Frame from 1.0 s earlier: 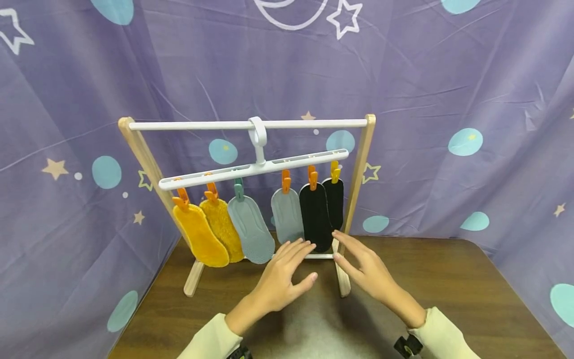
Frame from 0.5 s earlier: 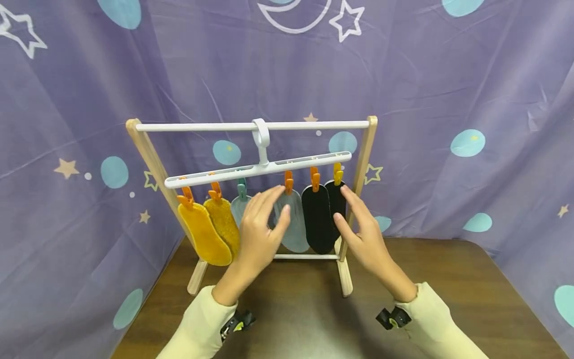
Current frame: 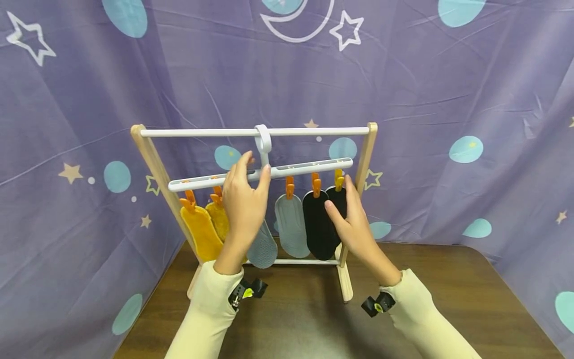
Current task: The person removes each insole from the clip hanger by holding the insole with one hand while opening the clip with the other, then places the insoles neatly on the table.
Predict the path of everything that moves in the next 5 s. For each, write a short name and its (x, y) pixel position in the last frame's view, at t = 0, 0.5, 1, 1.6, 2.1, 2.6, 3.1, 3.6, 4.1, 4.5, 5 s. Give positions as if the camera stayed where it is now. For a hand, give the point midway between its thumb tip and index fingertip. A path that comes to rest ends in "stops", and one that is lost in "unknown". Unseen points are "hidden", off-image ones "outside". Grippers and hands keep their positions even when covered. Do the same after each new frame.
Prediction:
black insole: (337, 205) (337, 205) (335, 236) (347, 237) (349, 234) (348, 232) stops
left hand: (253, 158) (255, 156) (257, 159) (267, 157) (269, 156) (267, 155) (265, 154) (262, 154) (264, 154) (264, 155) (276, 163)
right hand: (330, 187) (326, 194) (332, 209) (341, 215) (346, 218) (348, 227) (347, 231) (346, 229) (346, 229) (345, 231) (345, 234)

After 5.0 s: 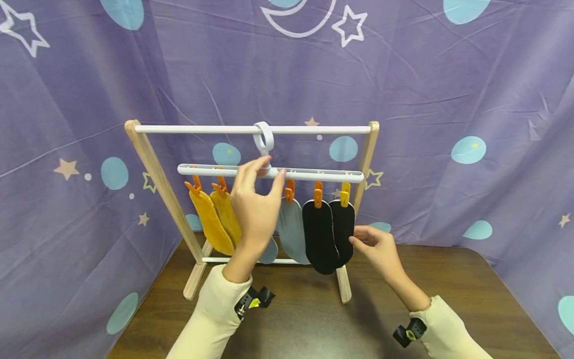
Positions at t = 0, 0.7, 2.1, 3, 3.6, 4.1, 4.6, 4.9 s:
black insole: (343, 233) (343, 236) (350, 242) (345, 246) stops
left hand: (272, 164) (334, 194) (336, 188) (337, 184) (339, 185) stops
right hand: (343, 236) (344, 236) (354, 240) (350, 243) stops

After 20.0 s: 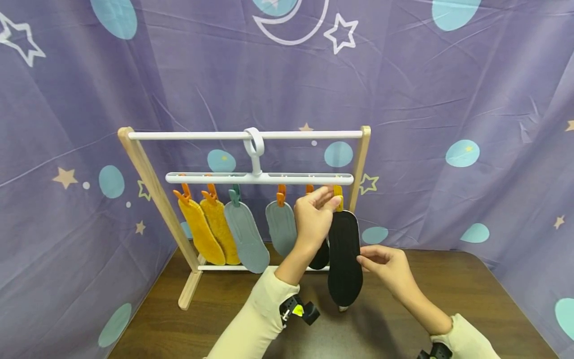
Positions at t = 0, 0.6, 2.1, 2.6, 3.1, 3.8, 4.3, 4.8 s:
black insole: (344, 258) (349, 258) (372, 258) (375, 262) (373, 268) (372, 278) (372, 283) (371, 285)
right hand: (350, 256) (355, 256) (377, 255) (380, 259) (379, 264) (377, 272) (376, 277) (375, 279)

